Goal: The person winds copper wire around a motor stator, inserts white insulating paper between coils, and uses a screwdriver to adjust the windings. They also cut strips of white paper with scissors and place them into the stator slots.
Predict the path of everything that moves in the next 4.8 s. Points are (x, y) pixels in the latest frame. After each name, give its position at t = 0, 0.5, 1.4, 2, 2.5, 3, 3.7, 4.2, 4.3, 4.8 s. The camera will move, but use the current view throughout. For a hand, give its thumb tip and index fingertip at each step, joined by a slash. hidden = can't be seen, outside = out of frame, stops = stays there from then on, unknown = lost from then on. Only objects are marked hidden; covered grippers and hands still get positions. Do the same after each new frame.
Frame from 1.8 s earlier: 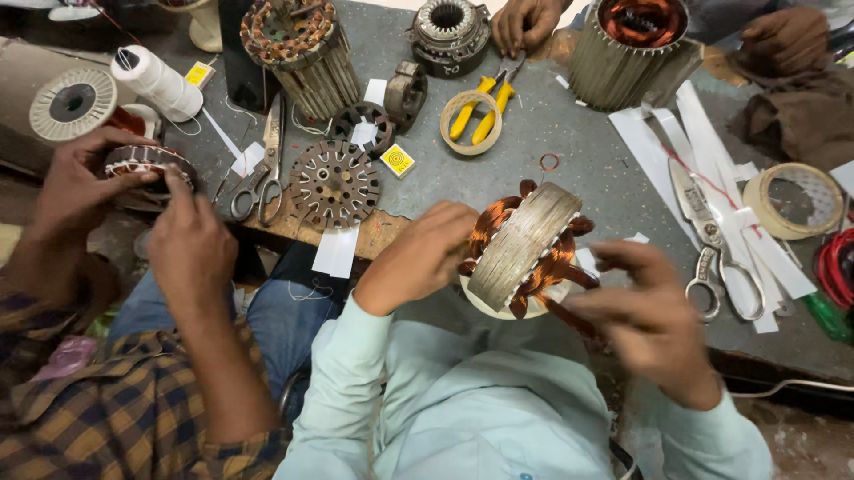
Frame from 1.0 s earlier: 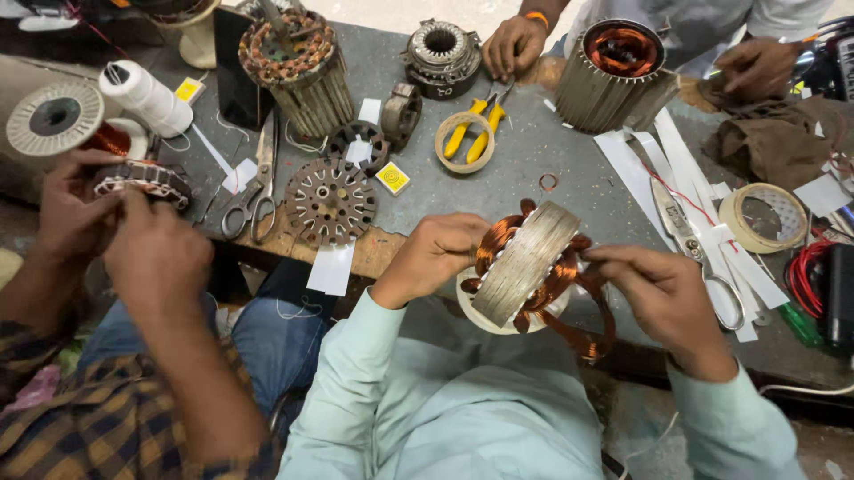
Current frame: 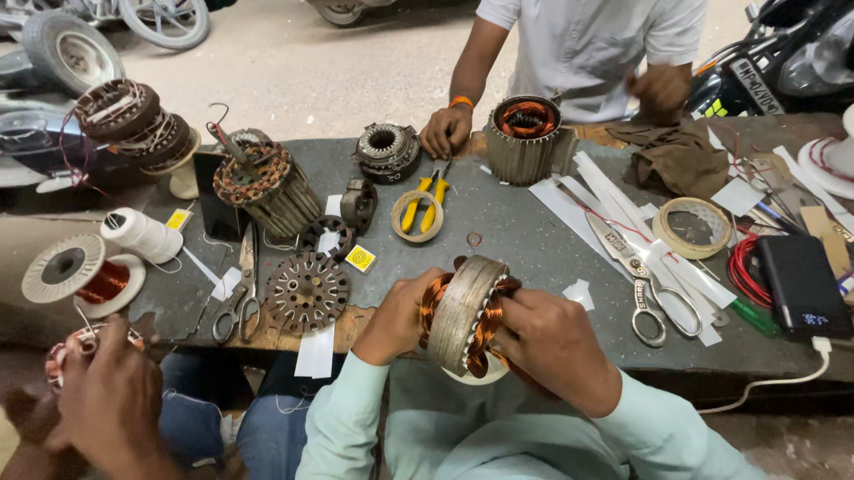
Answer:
copper wire coil loop: (531, 377) (539, 360) (528, 392) (532, 398) (533, 400) (542, 384) stops
small white insulating paper piece: hidden hidden hidden hidden hidden hidden hidden (543, 448) (539, 454) (522, 328)
left hand: (452, 314)/(453, 287) (453, 320)/(457, 300) (451, 313)/(440, 303) (449, 315)/(452, 291) (448, 318)/(444, 294) (435, 304)/(433, 289) (531, 447)/(535, 432) (534, 453)/(539, 435) (529, 458)/(535, 450) (428, 325)/(429, 306)
right hand: (498, 324)/(506, 317) (550, 339)/(553, 319) (512, 326)/(516, 315) (514, 324)/(522, 314) (516, 329)/(520, 321) (581, 324)/(578, 306) (557, 441)/(556, 426) (557, 459)/(558, 440) (552, 464)/(554, 448) (529, 336)/(531, 328)

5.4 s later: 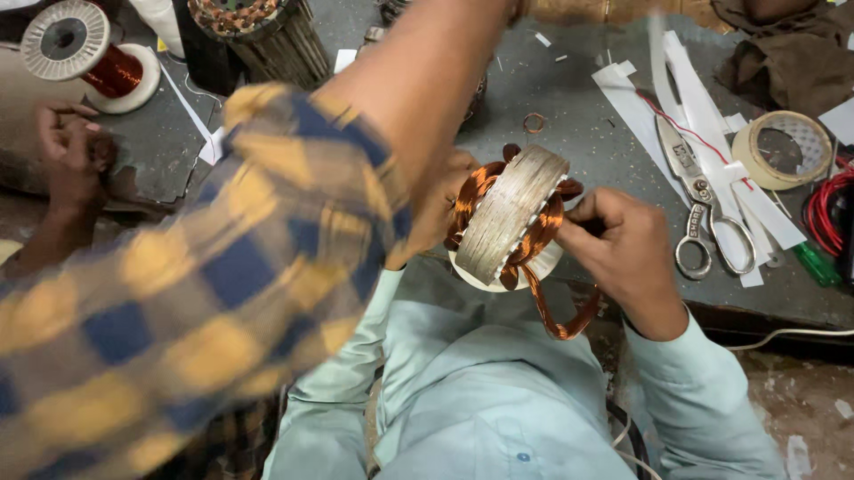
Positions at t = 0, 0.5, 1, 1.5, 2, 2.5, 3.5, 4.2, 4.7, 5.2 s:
steel motor stator with copper windings: (510, 215) (521, 178) (511, 182) (504, 187) (521, 227) (515, 220) (514, 220) (515, 208) (500, 223) (518, 204)
copper wire coil loop: (560, 307) (561, 304) (539, 292) (546, 308) (565, 319) (565, 318) (565, 314) (569, 296) (562, 303) (557, 264)
left hand: (485, 211)/(487, 198) (517, 257)/(486, 187) (531, 246)/(475, 221) (500, 266)/(447, 234) (528, 342)/(527, 337) (532, 337)/(525, 335) (534, 339)/(528, 335) (540, 348)/(531, 328) (543, 338)/(529, 331) (612, 352)/(658, 309)
right hand: (560, 223)/(583, 222) (582, 267)/(581, 243) (570, 270)/(555, 255) (601, 325)/(581, 302) (661, 310)/(652, 311) (637, 307)/(638, 303) (657, 322)/(659, 314) (631, 324)/(600, 319) (639, 319)/(591, 324) (547, 320)/(523, 310)

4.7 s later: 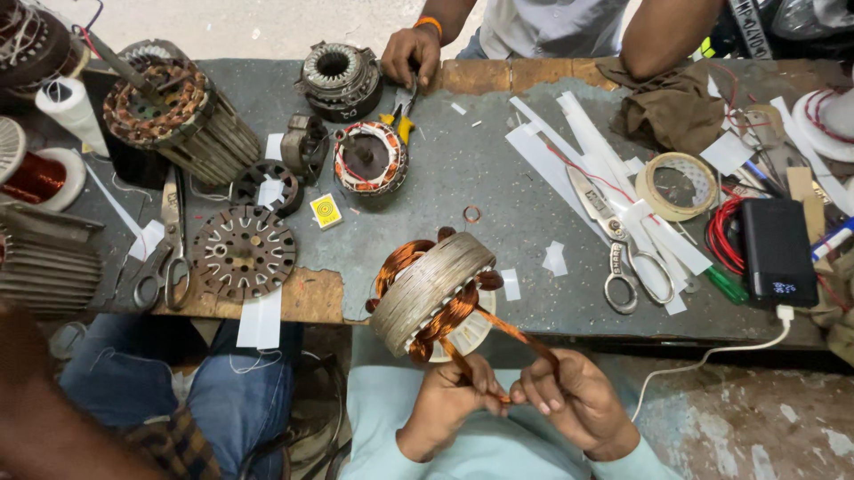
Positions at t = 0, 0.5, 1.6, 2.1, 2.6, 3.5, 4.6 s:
steel motor stator with copper windings: (431, 291) (447, 265) (435, 274) (433, 278) (436, 277) (427, 274) (424, 276)
copper wire coil loop: (507, 355) (498, 312) (481, 345) (497, 264) (497, 259) (473, 269) (466, 254)
left hand: (495, 394)/(481, 390) (544, 427)/(575, 379) (396, 280)/(383, 190) (389, 270)/(401, 242) (420, 301)/(420, 263) (389, 286)/(401, 269) (367, 304)/(362, 291)
right hand: (577, 361)/(536, 372) (495, 375)/(474, 365) (462, 353)/(451, 325) (477, 316)/(481, 302) (473, 315)/(482, 304) (466, 312)/(467, 302) (463, 317)/(468, 299)

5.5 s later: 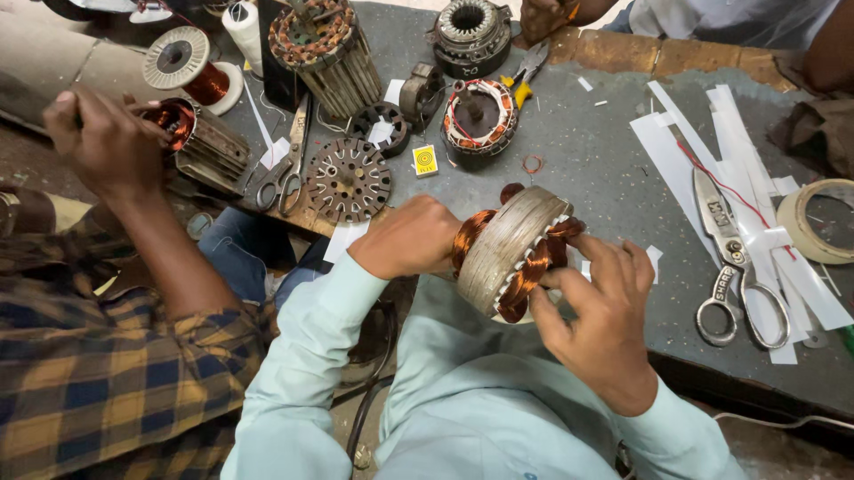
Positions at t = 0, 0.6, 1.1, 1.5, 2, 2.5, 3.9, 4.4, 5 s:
copper wire coil loop: (558, 245) (556, 248) (562, 251) (554, 251) (554, 262) (558, 271) stops
small white insulating paper piece: (653, 257) (653, 257) (653, 257) (653, 257) (653, 257) (620, 322) hidden hidden hidden
left hand: (458, 261)/(449, 248) (465, 268)/(463, 259) (467, 258)/(465, 251) (462, 263)/(458, 259) (455, 276)/(448, 268) (518, 384)/(527, 363) (456, 260)/(469, 254) (467, 262)/(479, 252) (454, 261)/(456, 212)
right hand: (540, 292)/(547, 281) (540, 295)/(546, 279) (546, 296)/(555, 282) (543, 288)/(555, 280) (589, 322)/(574, 287) (617, 354)/(624, 342) (559, 291)/(561, 284) (549, 293)/(555, 283) (571, 291)/(579, 268)

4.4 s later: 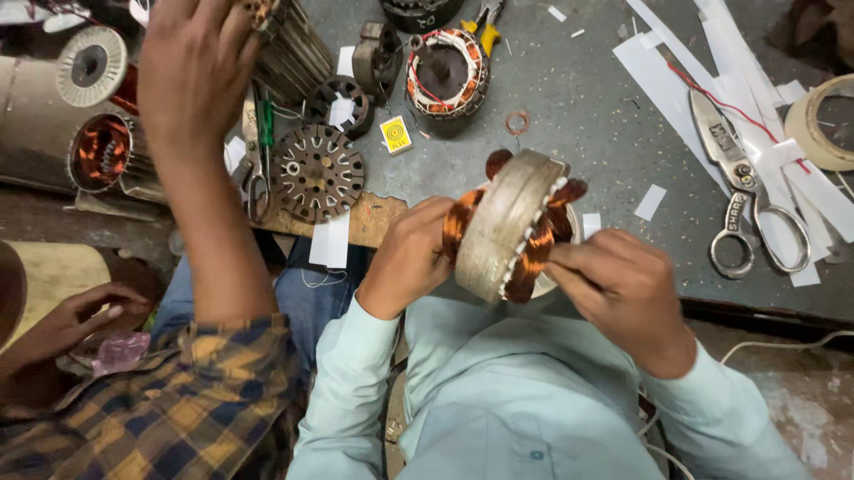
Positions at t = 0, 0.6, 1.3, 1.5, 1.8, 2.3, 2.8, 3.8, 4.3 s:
steel motor stator with copper windings: (508, 224) (507, 223) (505, 220) (503, 225) (499, 229) (489, 224) stops
left hand: (454, 245)/(464, 233) (440, 249)/(430, 194) (488, 242)/(492, 215) (482, 245)/(490, 213) (475, 256)/(484, 229) (457, 240)/(481, 226) (492, 229)/(498, 211) (478, 233)/(483, 189) (493, 242)/(489, 197)
right hand: (549, 266)/(554, 254) (573, 260)/(578, 233) (555, 252)/(555, 221) (556, 254)/(557, 227) (557, 254)/(551, 226) (573, 246)/(554, 228) (574, 234)/(563, 224) (568, 234)/(572, 217) (568, 231)/(572, 218)

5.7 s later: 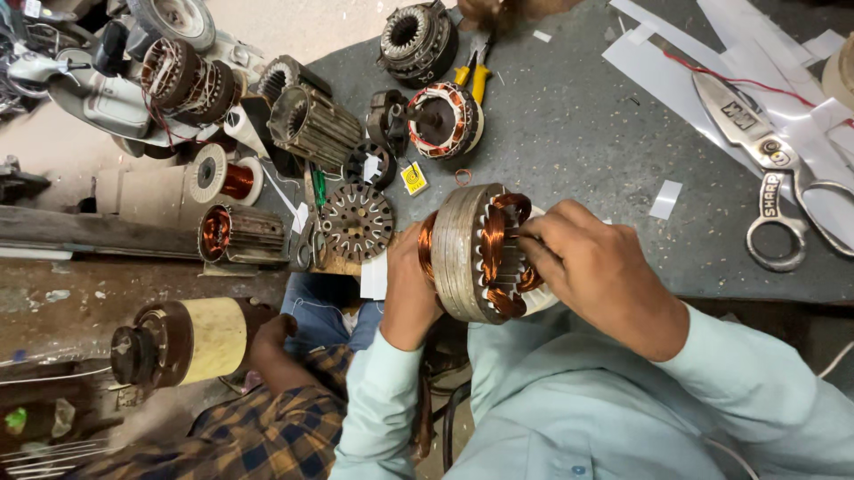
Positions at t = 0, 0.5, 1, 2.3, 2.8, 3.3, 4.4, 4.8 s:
steel motor stator with copper windings: (467, 252) (468, 255) (467, 252) (482, 250) (482, 250) (482, 250) (479, 242) (487, 240)
small white insulating paper piece: hidden hidden hidden (594, 235) (604, 267) (568, 347) (531, 231) (532, 225)
small white insulating paper piece: (664, 200) (664, 200) (664, 200) (564, 326) (659, 197) stops
left hand: (466, 261)/(458, 225) (465, 259)/(457, 224) (463, 254)/(449, 221) (558, 342)/(565, 327) (561, 353)/(563, 323) (551, 354)/(560, 335) (485, 240)/(466, 165) (474, 233)/(478, 187)
right hand: (526, 249)/(529, 233) (529, 248)/(530, 234) (529, 248)/(540, 240) (596, 319)/(593, 311) (600, 308)/(605, 284) (572, 363)/(570, 335) (540, 248)/(537, 237) (532, 241)/(534, 228)

